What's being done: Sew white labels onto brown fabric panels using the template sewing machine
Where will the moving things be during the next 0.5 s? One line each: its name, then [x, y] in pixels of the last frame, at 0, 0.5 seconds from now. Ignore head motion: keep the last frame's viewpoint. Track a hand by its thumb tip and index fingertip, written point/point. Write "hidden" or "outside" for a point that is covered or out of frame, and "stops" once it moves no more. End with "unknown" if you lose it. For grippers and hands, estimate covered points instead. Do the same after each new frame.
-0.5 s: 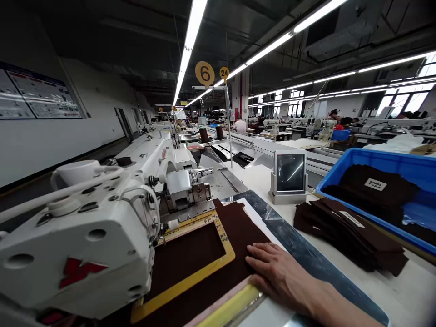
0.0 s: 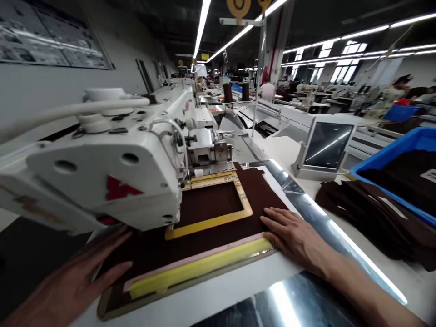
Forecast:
large brown fabric panel: [198, 227] [206, 225]

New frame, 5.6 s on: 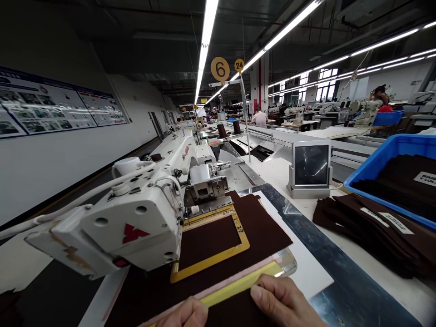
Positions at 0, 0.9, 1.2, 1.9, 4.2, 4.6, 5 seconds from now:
large brown fabric panel: [208, 254] [212, 262] [212, 265] [215, 261] [228, 252] [228, 255] [223, 259]
small brown fabric piece with white label: [232, 313] [216, 256] [213, 246] [213, 244] stops

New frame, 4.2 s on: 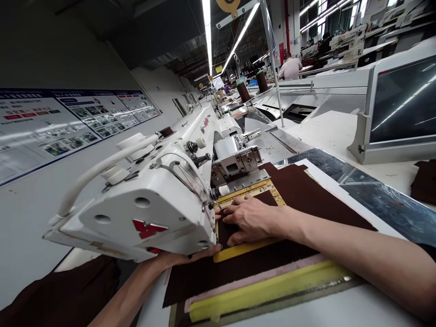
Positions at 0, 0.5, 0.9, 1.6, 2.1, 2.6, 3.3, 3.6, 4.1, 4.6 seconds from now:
large brown fabric panel: [272, 236] [272, 238] [271, 242] [266, 243] [264, 245] [266, 245] [262, 246] [266, 244] [265, 245] [269, 245]
right hand: [229, 246]/[229, 228] [230, 246]/[224, 227] [231, 246]/[224, 228] [229, 246]/[225, 231] [229, 249]/[225, 231] [229, 248]/[224, 230] [227, 249]/[221, 231] [231, 248]/[223, 229] [230, 246]/[220, 235] [228, 245]/[225, 239]

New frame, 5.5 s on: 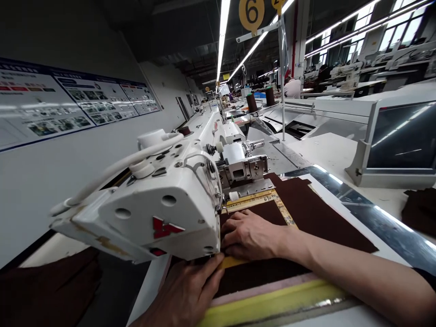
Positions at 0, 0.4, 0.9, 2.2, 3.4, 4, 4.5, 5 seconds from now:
large brown fabric panel: [272, 247] [274, 241] [275, 240] [271, 251] [270, 250] [268, 246] [268, 247] [272, 260]
small brown fabric piece with white label: [253, 229] [251, 226] [251, 226] [253, 229] [252, 229] [250, 226] [250, 228] [255, 240]
yellow template frame: [255, 228] [255, 228] [255, 228] [255, 228] [255, 228] [255, 228] [253, 226] [258, 237]
left hand: [218, 272]/[226, 257] [218, 271]/[225, 254] [218, 272]/[226, 256] [180, 272]/[189, 267] [181, 269]/[188, 269] [181, 268]/[189, 266] [181, 268]/[189, 268] [178, 271]/[187, 266]
right hand: [227, 253]/[226, 248] [224, 235]/[228, 230] [224, 238]/[227, 228] [228, 254]/[223, 233] [228, 253]/[226, 233] [226, 248]/[224, 232] [224, 252]/[224, 232] [227, 267]/[225, 244]

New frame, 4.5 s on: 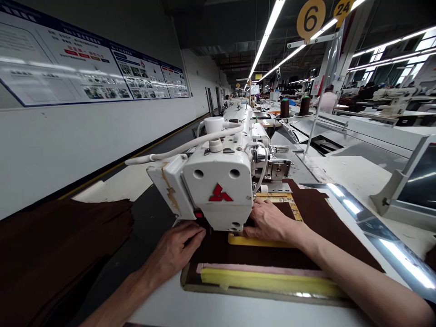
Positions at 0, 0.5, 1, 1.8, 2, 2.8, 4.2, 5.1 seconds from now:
large brown fabric panel: [281, 241] [283, 252] [284, 264] [284, 281] [284, 280] [284, 283] [280, 271] [282, 271]
small brown fabric piece with white label: [266, 220] [269, 231] [272, 244] [275, 264] [276, 264] [270, 268] [274, 262] [277, 263]
yellow template frame: [266, 220] [270, 231] [272, 244] [275, 266] [276, 265] [272, 266] [267, 258] [270, 261]
left hand: [203, 234]/[207, 236] [201, 235]/[207, 234] [203, 238]/[209, 237] [206, 246]/[214, 244] [214, 254]/[222, 253] [236, 258]/[245, 242] [285, 282]/[281, 248] [312, 295]/[303, 250]
right hand: [240, 233]/[240, 217] [241, 245]/[240, 227] [240, 263]/[237, 236] [240, 293]/[236, 257] [240, 293]/[235, 256] [257, 274]/[252, 248] [297, 265]/[295, 241] [300, 260]/[294, 241]

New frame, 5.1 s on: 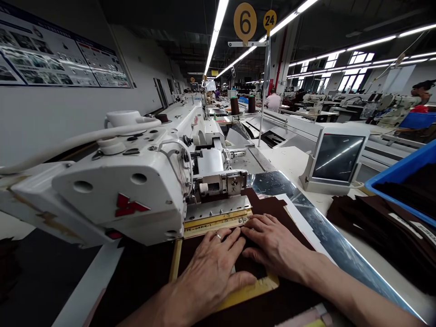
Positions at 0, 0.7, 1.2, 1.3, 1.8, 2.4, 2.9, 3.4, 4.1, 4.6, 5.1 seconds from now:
large brown fabric panel: [228, 268] [225, 273] [225, 269] [223, 268] [226, 274] [226, 274] [222, 276] [206, 280] [184, 287] [162, 296] [139, 305]
small brown fabric piece with white label: [223, 262] [221, 267] [220, 266] [220, 266] [220, 270] [219, 270] [216, 271] [205, 274] [186, 281] [169, 285] [153, 291]
yellow template frame: [223, 260] [221, 262] [220, 262] [220, 262] [220, 267] [219, 266] [216, 267] [205, 270] [186, 277] [168, 284] [150, 291]
left hand: [253, 280]/[248, 240] [219, 321]/[223, 260] [218, 325]/[223, 260] outside/[223, 260] outside/[222, 263] outside/[224, 264] outside/[218, 265] outside/[216, 257] outside/[208, 256] outside/[202, 259] outside/[195, 260]
right hand: [244, 251]/[240, 235] [240, 263]/[240, 236] [239, 268]/[240, 236] [238, 267]/[240, 236] [237, 269]/[240, 239] [236, 268]/[239, 239] [233, 267]/[235, 242] [225, 269]/[227, 244] [202, 279]/[210, 247] [190, 279]/[197, 255] [181, 286]/[188, 263]

